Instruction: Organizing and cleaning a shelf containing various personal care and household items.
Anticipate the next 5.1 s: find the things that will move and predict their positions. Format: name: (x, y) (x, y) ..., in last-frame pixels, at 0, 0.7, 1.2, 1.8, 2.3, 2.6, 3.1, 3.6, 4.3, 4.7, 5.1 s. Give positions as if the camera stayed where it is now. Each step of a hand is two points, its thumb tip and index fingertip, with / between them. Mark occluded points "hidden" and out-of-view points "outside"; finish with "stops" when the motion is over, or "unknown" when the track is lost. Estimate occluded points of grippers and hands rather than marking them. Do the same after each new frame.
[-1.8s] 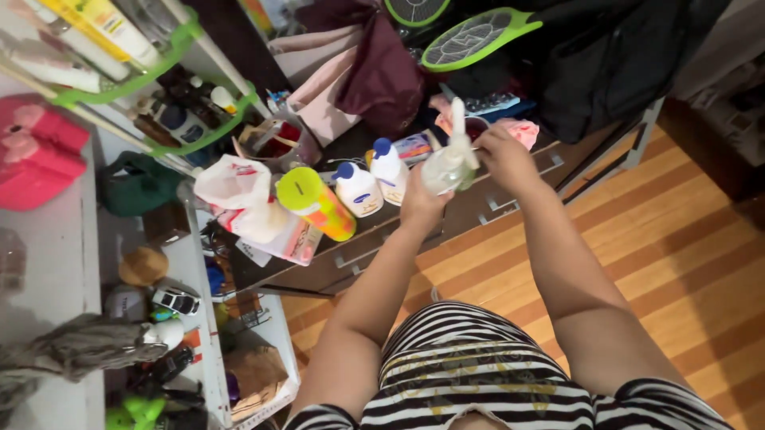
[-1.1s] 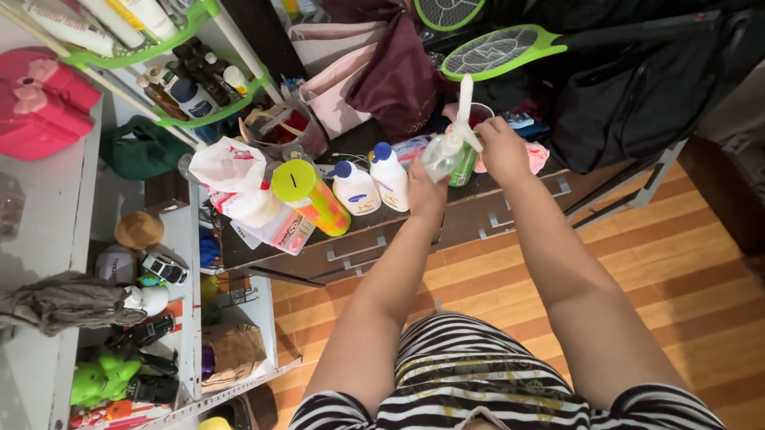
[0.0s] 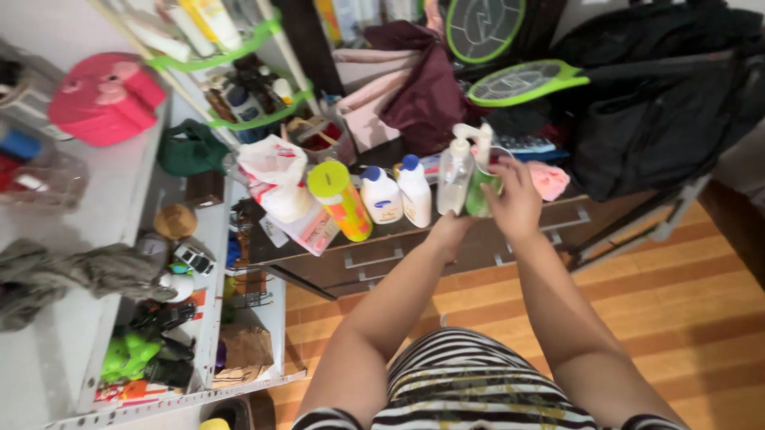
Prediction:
green plastic cup: (483, 189) (456, 254) hidden hidden hidden hidden hidden hidden hidden hidden hidden
clear plastic organizer: (50, 184) (50, 184) (50, 184) (74, 199) (69, 102) (62, 101) (35, 106) (7, 129) stops
gray cleaning cloth: (78, 275) (78, 275) (78, 275) (78, 275) (78, 275) (78, 275) (78, 275) (92, 322) (65, 275) (125, 296) (126, 241)
left hand: (474, 214)/(470, 208) (216, 266)/(174, 242) (64, 221)/(36, 229) (42, 220)/(29, 228) (73, 206)/(68, 208) (70, 222)/(61, 223) (68, 259)/(58, 257) (91, 351)/(54, 339) outside outside outside
right hand: (482, 189)/(489, 170) (191, 267)/(178, 253) (86, 211)/(70, 175) (87, 220)/(55, 161) (83, 130)/(64, 70) (82, 129)/(73, 74) (82, 145)/(61, 82) (113, 360)/(92, 361) outside (95, 349)/(60, 330) (82, 257)/(52, 250)

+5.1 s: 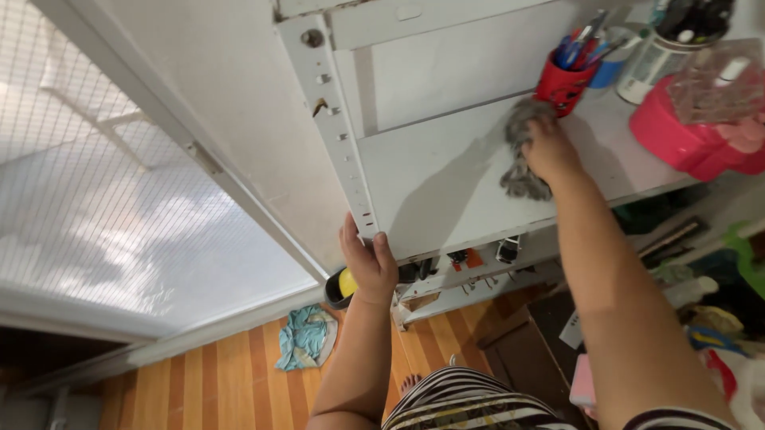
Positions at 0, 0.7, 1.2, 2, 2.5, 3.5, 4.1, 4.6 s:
gray cleaning cloth: (524, 149) (475, 134) (411, 145) (402, 220) (513, 152) (456, 170) (382, 174) (427, 123)
left hand: (378, 233)/(347, 213) (378, 230)/(350, 211) (375, 228)/(344, 211) (378, 225)/(352, 204) (375, 223)/(346, 204) stops
right hand: (518, 145)/(519, 121) (478, 133)/(460, 122) (400, 145)/(394, 132) (369, 215)/(358, 201) (506, 159)/(500, 141) (452, 189)/(445, 180) (365, 160)/(343, 154) (422, 127)/(419, 110)

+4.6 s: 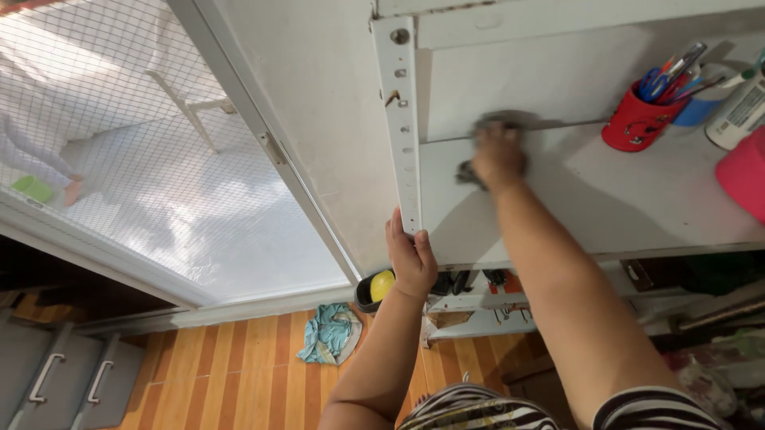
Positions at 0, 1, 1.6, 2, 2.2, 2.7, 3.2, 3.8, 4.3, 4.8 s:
gray cleaning cloth: (490, 146) (397, 228) (405, 167) (424, 279) (450, 248) hidden hidden (438, 169) (499, 148) (460, 180)
left hand: (424, 233)/(398, 209) (369, 244)/(350, 215) (364, 243)/(350, 213) (371, 240)/(360, 211) (413, 240)/(391, 211) (410, 244)/(400, 219) (407, 241)/(400, 215) (410, 244)/(401, 220) stops
right hand: (483, 148)/(482, 131) (384, 227)/(407, 191) (385, 161)/(420, 107) (407, 264)/(411, 235) (430, 230)/(427, 206) (391, 42)/(389, 33) (371, 52)/(377, 29) (423, 170)/(418, 149) (487, 146)/(486, 132) (443, 173)/(437, 169)

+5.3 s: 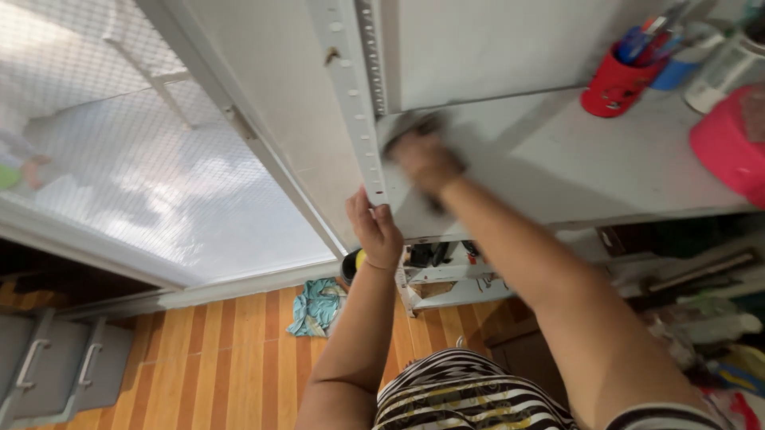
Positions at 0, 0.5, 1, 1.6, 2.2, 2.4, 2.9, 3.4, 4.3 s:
gray cleaning cloth: (421, 149) (591, 168) (412, 214) (475, 159) (620, 149) (605, 131) (477, 127) (485, 124) (529, 123)
red pen holder with pens: (619, 82) (619, 82) (619, 82) (619, 82) (591, 93) (523, 85) (413, 82) (423, 90) (488, 118)
left hand: (382, 205)/(364, 185) (375, 206)/(357, 186) (374, 213)/(357, 191) (594, 107)/(577, 49) (612, 91)/(599, 57) (539, 79)/(523, 49) (425, 87)/(380, 61) (441, 79)/(392, 54) (491, 119)/(470, 68)
right hand: (406, 161)/(405, 147) (579, 176)/(564, 164) (420, 239)/(411, 225) (486, 179)/(500, 161) (610, 157)/(610, 135) (580, 138)/(585, 118) (473, 123)/(459, 113) (473, 122)/(468, 114) (517, 66)/(494, 63)

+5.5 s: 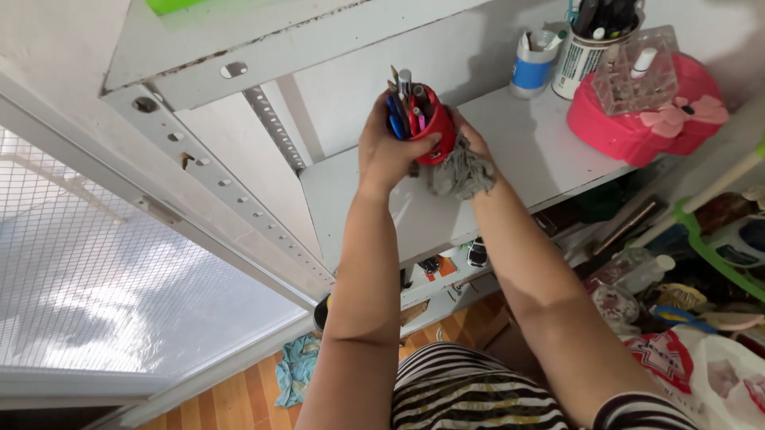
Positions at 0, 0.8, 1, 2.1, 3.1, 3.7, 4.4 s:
gray cleaning cloth: (459, 171) (497, 121) (428, 134) (411, 246) (484, 189) (485, 190) (517, 185)
red pen holder with pens: (429, 129) (381, 142) (374, 140) (362, 140) (323, 153) stops
left hand: (436, 138)/(395, 89) (395, 136)/(324, 103) (390, 133)/(321, 104) (382, 129)/(314, 104) (349, 143)/(282, 138) (451, 164)/(432, 125) (478, 244)/(503, 220)
right hand: (458, 106)/(427, 103) (453, 126)/(466, 109) (390, 141)/(397, 135) (424, 260)/(398, 256) (498, 214)/(485, 193) (490, 214)/(496, 180) (582, 179)/(625, 167)

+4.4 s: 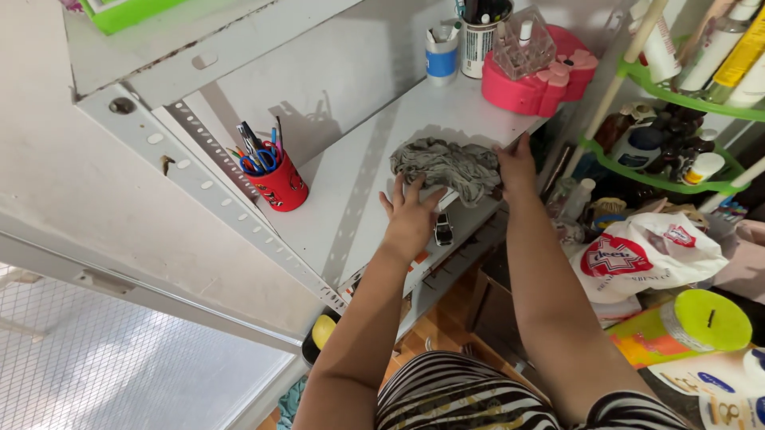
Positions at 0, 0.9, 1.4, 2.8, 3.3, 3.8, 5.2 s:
gray cleaning cloth: (446, 167) (446, 167) (446, 167) (446, 167) (434, 174) (412, 169) (413, 181)
left hand: (432, 218)/(445, 191) (435, 216)/(448, 194) (434, 217)/(447, 196) (448, 277)/(453, 264) (459, 266)/(457, 248) (415, 249)/(407, 227) (419, 217)/(389, 186)
right hand: (494, 146)/(521, 129) (493, 147)/(519, 122) (505, 154)/(524, 138) (524, 230)/(524, 218) (471, 196)/(477, 171) (428, 186)/(427, 159) (435, 164)/(449, 138)

